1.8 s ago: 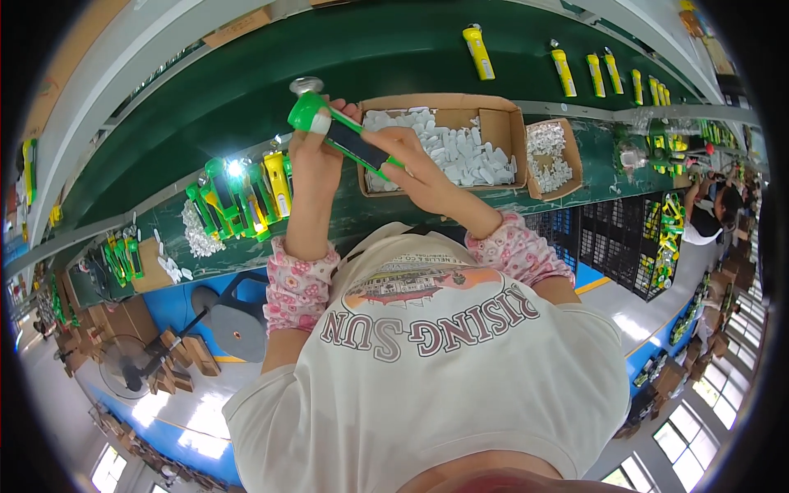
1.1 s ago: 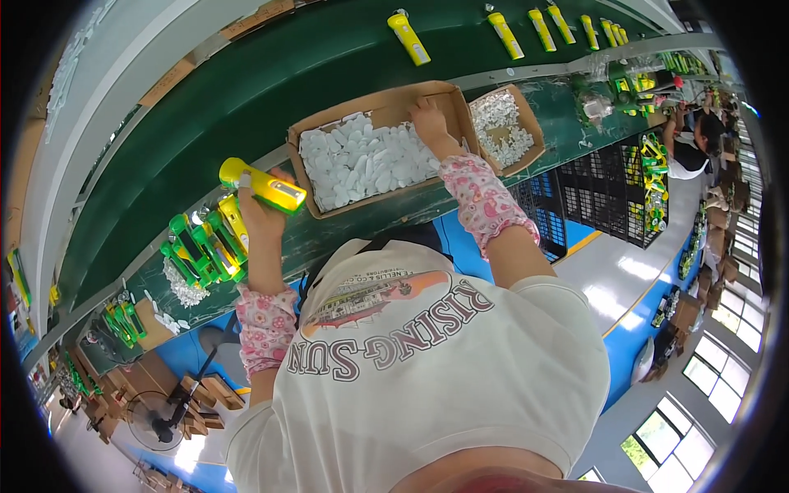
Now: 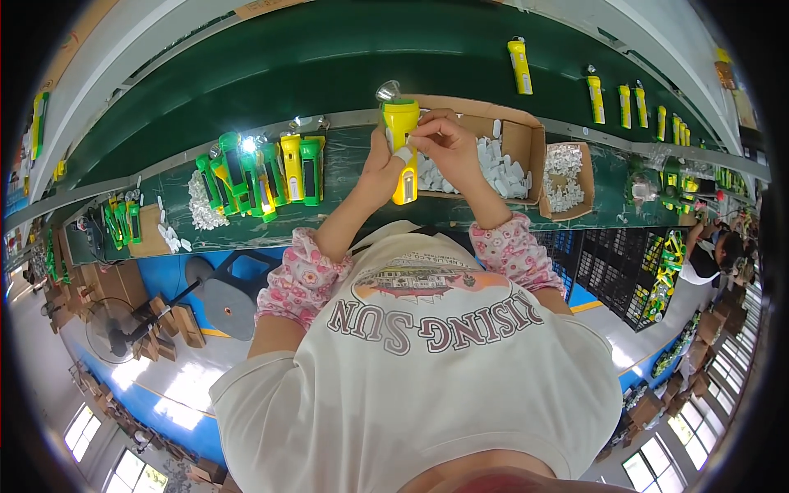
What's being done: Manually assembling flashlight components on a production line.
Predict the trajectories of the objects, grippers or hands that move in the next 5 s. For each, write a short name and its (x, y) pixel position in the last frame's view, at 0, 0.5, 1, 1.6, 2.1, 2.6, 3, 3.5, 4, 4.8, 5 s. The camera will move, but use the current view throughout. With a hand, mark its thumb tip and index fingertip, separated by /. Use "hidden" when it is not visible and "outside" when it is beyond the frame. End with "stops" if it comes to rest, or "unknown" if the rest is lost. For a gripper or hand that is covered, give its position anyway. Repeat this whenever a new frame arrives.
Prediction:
yellow and green flashlight: (402, 148) (386, 153) (457, 51) (422, 73) stops
yellow and green flashlight: (312, 169) (312, 169) (315, 155) (335, 170) (341, 178) (352, 155) (396, 132) (415, 129) (406, 118) (396, 121) (386, 119)
left hand: (405, 150)/(394, 122) (382, 144)/(386, 134) (328, 176)/(304, 165) (343, 172)/(330, 155) (328, 163)/(352, 162) (333, 137)/(368, 133) (374, 113)/(405, 111) (400, 122)/(414, 93) (383, 99)/(405, 87) (376, 107)/(390, 97) (375, 104)/(385, 96)
right hand: (412, 143)/(416, 133) (389, 186)/(395, 141) (452, 66)/(462, 56) (350, 134)/(347, 146) (425, 117)/(428, 111) (421, 126)/(426, 125) (418, 128)/(421, 114) (420, 127)/(421, 111) (432, 149)/(438, 107) (422, 129)/(418, 107) (411, 144)/(410, 115)

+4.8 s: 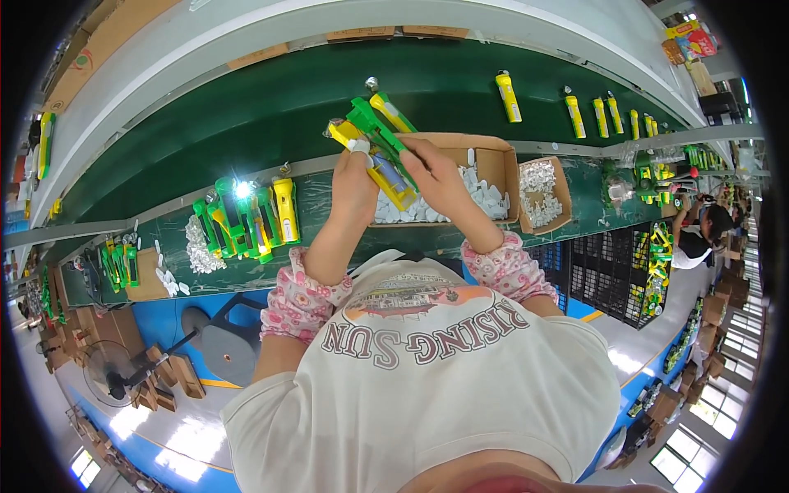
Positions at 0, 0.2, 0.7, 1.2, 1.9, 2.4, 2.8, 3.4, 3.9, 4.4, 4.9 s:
yellow and green flashlight: (380, 154) (371, 153) (403, 153) (484, 179) (526, 168) (467, 150) (513, 158) (524, 166) (537, 173) (568, 173) (565, 172)
left hand: (362, 144)/(373, 135) (361, 143)/(368, 134) (399, 142)/(402, 138) (475, 160)/(468, 142) (499, 162)/(497, 163) (451, 135)/(457, 140) (500, 144)/(501, 145) (513, 152)/(514, 153) (528, 157)/(524, 154) (556, 164)/(553, 158) (553, 162)/(551, 156)
right hand: (403, 159)/(398, 141) (394, 173)/(392, 149) (420, 185)/(421, 149) (482, 217)/(490, 181) (527, 203)/(517, 190) (503, 206)/(503, 200) (506, 202)/(505, 196) (538, 180)/(535, 177) (562, 165)/(560, 167) (585, 165)/(583, 164) (575, 162)/(571, 160)

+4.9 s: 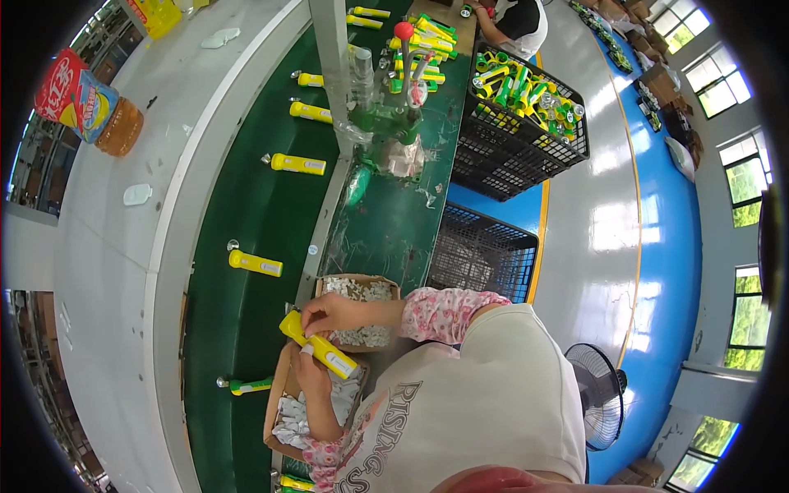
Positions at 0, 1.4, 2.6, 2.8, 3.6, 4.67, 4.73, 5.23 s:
yellow and green flashlight: (319, 345) (319, 343) (311, 374) (304, 370) (242, 306) stops
yellow and green flashlight: (296, 483) (296, 483) (296, 483) (296, 483) (295, 479) outside outside (287, 487)
left hand: (308, 344)/(304, 329) (314, 339)/(298, 327) (285, 393)/(287, 381) (279, 402)/(280, 391) (309, 477)/(301, 487) outside/(296, 487) outside/(294, 490) outside/(281, 485)
right hand: (309, 334)/(308, 329) (313, 332)/(304, 305) (319, 409)/(306, 386) (319, 412)/(301, 396) (290, 419)/(277, 417) (296, 398)/(292, 390) (299, 400)/(295, 394) (289, 410)/(285, 403)

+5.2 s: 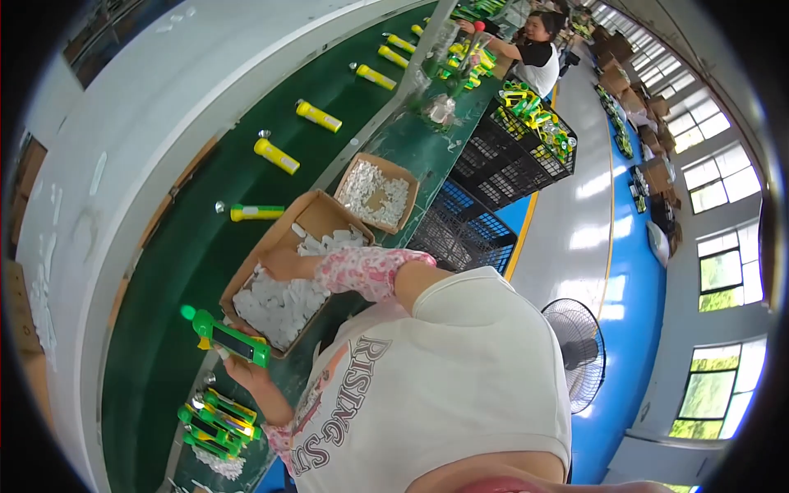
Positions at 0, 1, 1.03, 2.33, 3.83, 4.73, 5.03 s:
yellow and green flashlight: (231, 338) (231, 312) (233, 312) (225, 323) (230, 338) (223, 333) (223, 329)
left hand: (221, 354)/(226, 327) (218, 322)/(215, 277) (219, 322)/(215, 279) (200, 332)/(204, 296) (217, 332)/(215, 291) (193, 333)/(192, 292) (195, 328)/(196, 291)
right hand: (268, 269)/(265, 263) (233, 309)/(217, 301) (233, 309)/(216, 301) (288, 310)/(251, 290) (250, 343)/(231, 337) (247, 302)/(234, 291) (248, 306)/(240, 295)

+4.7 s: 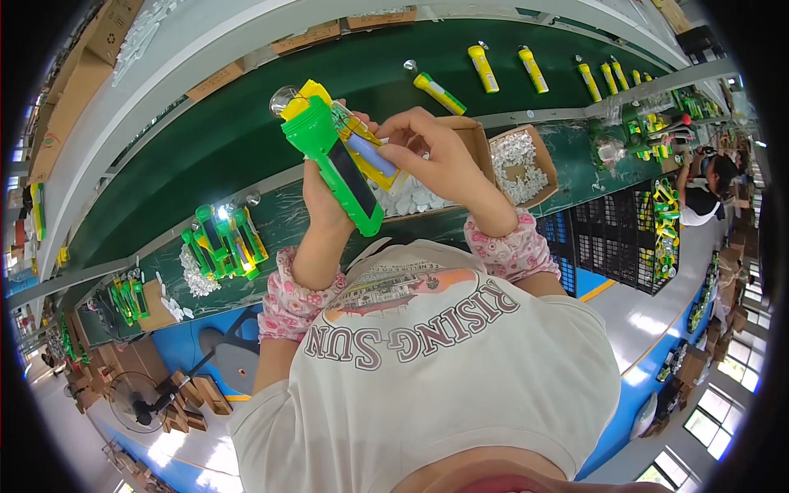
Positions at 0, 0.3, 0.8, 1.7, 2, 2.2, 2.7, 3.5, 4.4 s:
yellow and green flashlight: (341, 160) (344, 157) (344, 161) (356, 165) (353, 164) (350, 154) (366, 151) (373, 138) (368, 140)
left hand: (310, 137)/(340, 103) (315, 136)/(344, 106) (318, 138)/(347, 106) (329, 140)/(361, 113) (330, 139)/(360, 113) (329, 135)/(353, 113) (353, 128)/(356, 118) (335, 122)/(356, 113) (371, 138)/(361, 119)
right hand: (389, 153)/(384, 134) (384, 157)/(384, 142) (395, 161)/(397, 152) (396, 146)/(393, 137) (379, 152)/(376, 137) (380, 190)/(389, 151) (389, 203)/(394, 154) (411, 184)/(401, 126) (406, 148)/(394, 123)

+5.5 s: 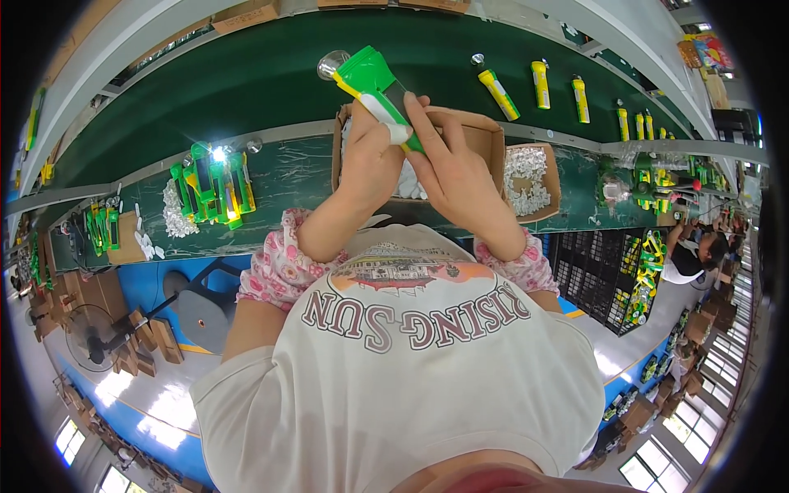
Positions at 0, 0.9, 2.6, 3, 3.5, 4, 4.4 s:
yellow and green flashlight: (380, 101) (311, 138) (217, 197) (189, 190) (114, 225) (121, 213) (127, 205)
left hand: (398, 125)/(396, 84) (294, 127)/(317, 127) (206, 187)/(219, 180) (177, 182)/(194, 167) (113, 227)/(115, 206) (117, 211)/(118, 197) (118, 202)/(123, 193)
right hand: (417, 158)/(415, 105) (507, 142)/(506, 140) (446, 172)/(452, 176) (276, 140)/(276, 136) (113, 219)/(110, 214) (120, 203)/(121, 193) (130, 222)/(134, 195)

